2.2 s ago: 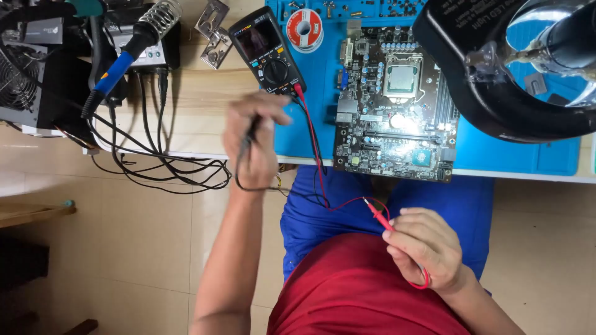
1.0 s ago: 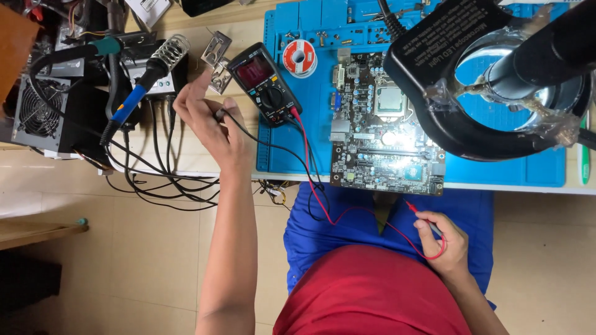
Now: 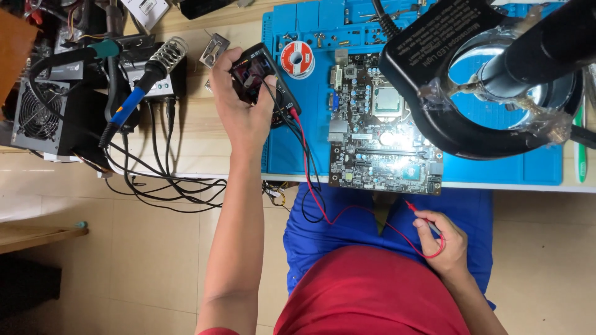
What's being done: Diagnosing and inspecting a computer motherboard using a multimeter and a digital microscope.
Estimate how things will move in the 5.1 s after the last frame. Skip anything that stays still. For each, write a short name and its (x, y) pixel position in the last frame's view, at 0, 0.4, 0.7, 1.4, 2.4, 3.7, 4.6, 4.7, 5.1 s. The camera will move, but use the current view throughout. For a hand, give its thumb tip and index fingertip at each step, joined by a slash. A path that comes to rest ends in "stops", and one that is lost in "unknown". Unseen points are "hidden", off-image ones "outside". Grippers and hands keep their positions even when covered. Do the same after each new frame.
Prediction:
red multimeter probe: (425, 219) (424, 218) (424, 217) (425, 218) (424, 218) (423, 218) (413, 234) (409, 243) (403, 227)
black multimeter probe: (250, 82) (256, 80) (253, 89) (255, 102) (257, 106) (258, 108) (304, 182) (314, 186) (323, 166)
left hand: (270, 79)/(241, 54) (275, 77)/(244, 53) (274, 80)/(242, 55) (270, 80)/(237, 52) (272, 79)/(239, 52) (270, 80)/(235, 52) (332, 172)/(326, 157) (342, 179)/(339, 163) (350, 163)/(353, 160)
right hand: (420, 220)/(417, 215) (420, 220)/(418, 215) (418, 220)/(417, 215) (419, 220)/(417, 214) (418, 219)/(416, 213) (418, 219)/(416, 213) (406, 236)/(402, 229) (403, 247)/(399, 241) (389, 229)/(391, 218)

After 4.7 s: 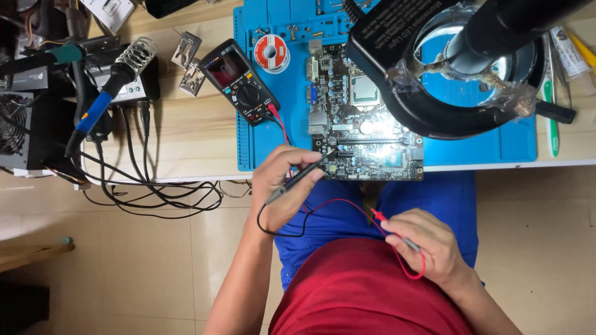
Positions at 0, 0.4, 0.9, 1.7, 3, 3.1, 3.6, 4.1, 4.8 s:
red multimeter probe: (393, 230) (384, 214) (371, 211) (368, 205) (364, 202) (364, 202) (365, 202) (365, 204) (361, 201)
black multimeter probe: (293, 181) (301, 159) (310, 166) (318, 166) stops
left hand: (321, 171)/(317, 156) (327, 155)/(331, 151) (335, 164)/(332, 165) stops
right hand: (387, 234)/(383, 228) (370, 217)/(372, 206) (359, 204)/(357, 193) (355, 200)/(354, 184) (355, 199)/(351, 187) stops

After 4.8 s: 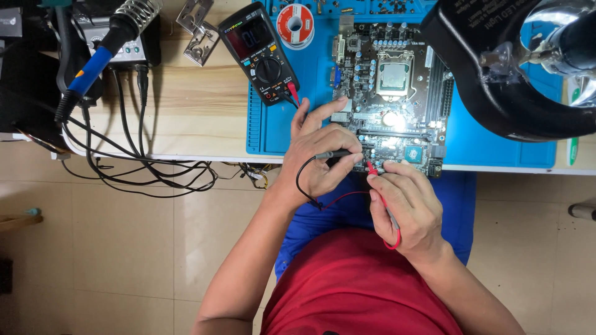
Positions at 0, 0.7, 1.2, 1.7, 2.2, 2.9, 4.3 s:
black multimeter probe: (335, 154) (336, 154) (336, 155) (336, 154) (336, 154) (335, 153) (336, 128)
left hand: (363, 151)/(356, 156) (363, 151)/(357, 156) (364, 152)/(356, 156) (363, 152)/(357, 156) (363, 154)/(356, 156) (362, 151)/(355, 154) (371, 123)/(364, 121)

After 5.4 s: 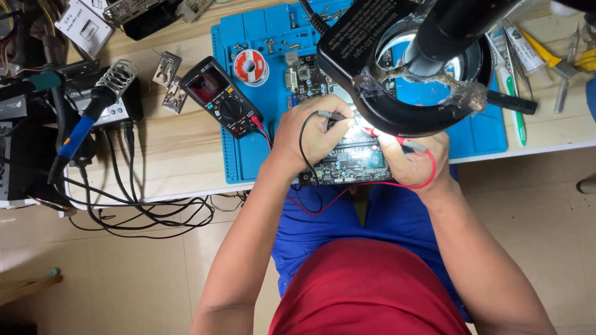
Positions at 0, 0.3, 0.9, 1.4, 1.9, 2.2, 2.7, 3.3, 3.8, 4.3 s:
red multimeter probe: (396, 140) (393, 139) (392, 140) (390, 140) (390, 140) (389, 140) (389, 141) (388, 141) (440, 136) (426, 113)
right hand: (379, 130)/(383, 123) (376, 132)/(381, 129) (371, 127)/(374, 122) (370, 132)/(373, 124) (367, 130)/(371, 122) (369, 131)/(372, 125) (368, 133)/(373, 127) (366, 133)/(371, 126) (409, 116)/(408, 113) (414, 109)/(414, 101)

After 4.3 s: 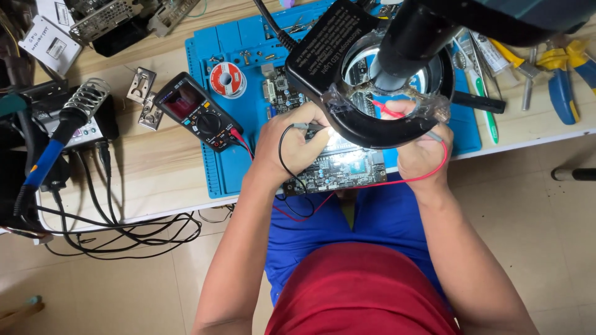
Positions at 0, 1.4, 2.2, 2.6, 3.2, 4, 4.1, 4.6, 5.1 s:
red multimeter probe: (402, 117) (398, 109) (407, 131) (353, 140) (351, 138) (366, 141) (372, 142) (367, 148) (369, 149)
right hand: (391, 114)/(391, 107) (387, 89)/(379, 94) (369, 110)/(365, 112) (361, 113)/(359, 113) (357, 121)/(356, 121) (359, 127)/(357, 122) (351, 139)/(360, 126) (348, 141)/(341, 139) (344, 144)/(341, 140)

